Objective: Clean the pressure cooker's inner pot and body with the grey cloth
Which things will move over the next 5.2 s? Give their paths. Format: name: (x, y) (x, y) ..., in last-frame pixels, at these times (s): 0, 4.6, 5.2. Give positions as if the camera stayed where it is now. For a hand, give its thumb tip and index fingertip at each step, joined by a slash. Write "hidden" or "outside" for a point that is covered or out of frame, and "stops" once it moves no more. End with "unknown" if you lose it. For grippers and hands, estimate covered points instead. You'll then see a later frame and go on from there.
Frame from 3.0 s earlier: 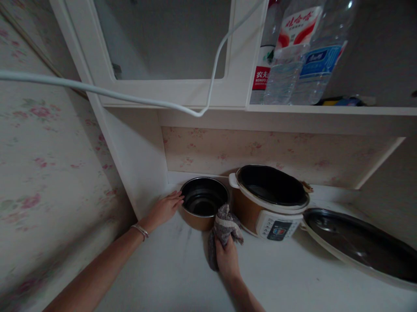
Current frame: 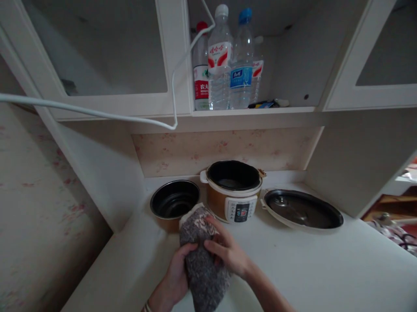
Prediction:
grey cloth: (204, 258) hidden (241, 183)
right hand: (207, 243)/(206, 221) (257, 244)/(254, 250) (257, 244)/(254, 249)

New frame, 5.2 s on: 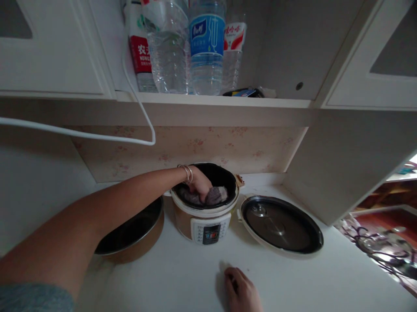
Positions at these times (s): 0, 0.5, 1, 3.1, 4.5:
grey cloth: (212, 196) (222, 177) (193, 193) (208, 175) (223, 181)
left hand: (210, 201)/(213, 196) (230, 181)/(232, 182) (195, 191)/(197, 189) (211, 182)/(208, 183) (225, 184)/(229, 182)

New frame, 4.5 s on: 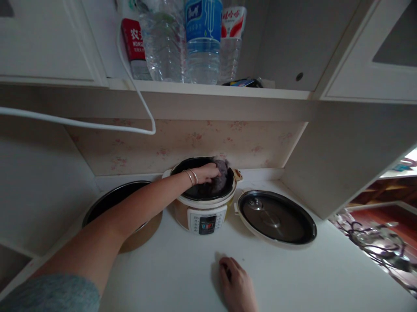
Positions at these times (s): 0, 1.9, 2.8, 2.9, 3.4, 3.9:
grey cloth: (219, 174) outside (246, 292) stops
copper-coloured inner pot with black lining: (124, 215) (124, 215) (124, 215) (124, 218) (109, 223) (143, 163)
left hand: (223, 177)/(226, 176) (227, 275)/(233, 284) (71, 232)/(82, 227) (78, 229)/(88, 226) (59, 235)/(71, 227) unknown
right hand: (223, 266)/(218, 267) (278, 307)/(278, 298) (145, 223)/(153, 214) (143, 218)/(148, 216) (139, 214)/(137, 211) (172, 155)/(172, 154)

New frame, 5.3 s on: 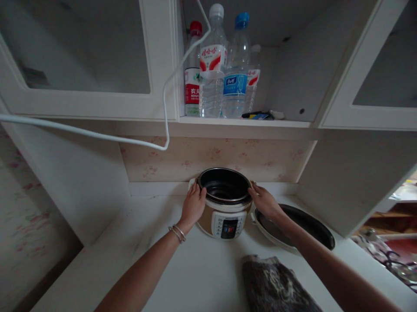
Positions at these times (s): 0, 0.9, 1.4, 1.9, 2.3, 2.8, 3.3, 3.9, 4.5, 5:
grey cloth: (275, 285) (275, 285) (275, 285) (275, 285) (275, 285) (275, 285) (275, 285) (275, 285) (275, 285) (263, 280)
white and brown pressure cooker lid: (296, 229) (294, 226) (293, 225) (279, 216) (263, 185) (225, 183) (225, 186) (225, 187) (224, 185) (222, 184)
left hand: (204, 189)/(201, 183) (201, 194)/(200, 186) (201, 194)/(200, 186) (200, 194)/(201, 186) (194, 188)/(195, 183) (191, 190)/(196, 186) stops

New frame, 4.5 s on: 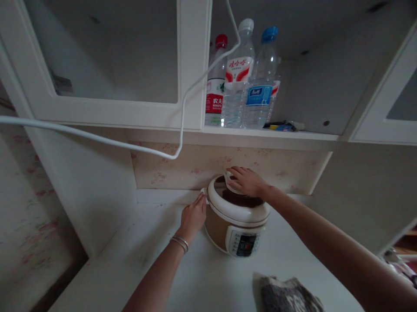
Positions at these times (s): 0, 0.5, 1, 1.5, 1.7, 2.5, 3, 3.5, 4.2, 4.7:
grey cloth: (289, 296) (290, 311) (305, 311) (285, 214) (255, 192) (248, 182) (253, 202) (243, 180) (248, 196) (223, 194)
left hand: (204, 202)/(207, 196) (205, 203)/(207, 196) (205, 204)/(208, 196) (205, 204)/(207, 196) (205, 203)/(207, 196) (204, 203)/(206, 196) (205, 203)/(207, 196) (204, 203)/(206, 196) (206, 201)/(209, 196) (243, 195)/(233, 181)
right hand: (229, 182)/(228, 172) outside/(282, 299) outside/(305, 304) (289, 212)/(287, 206) (255, 181)/(254, 177) (243, 169)/(237, 171) (250, 200)/(252, 187) (233, 165)/(230, 168) (243, 199)/(241, 185) (243, 183)/(236, 179)

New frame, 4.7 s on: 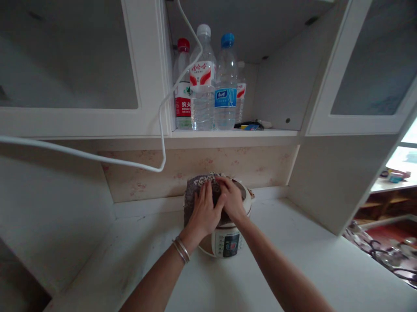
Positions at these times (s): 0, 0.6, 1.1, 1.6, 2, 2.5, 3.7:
grey cloth: (203, 198) (206, 185) (203, 197) (210, 180) (209, 187) (220, 244) hidden
left hand: (221, 196)/(212, 183) (215, 181)/(216, 175) (208, 190)/(211, 186) (223, 166)/(220, 172) (213, 175)/(212, 178) (226, 267)/(236, 258) unknown
right hand: (221, 185)/(215, 181) (275, 275)/(271, 271) (272, 274)/(268, 270) stops

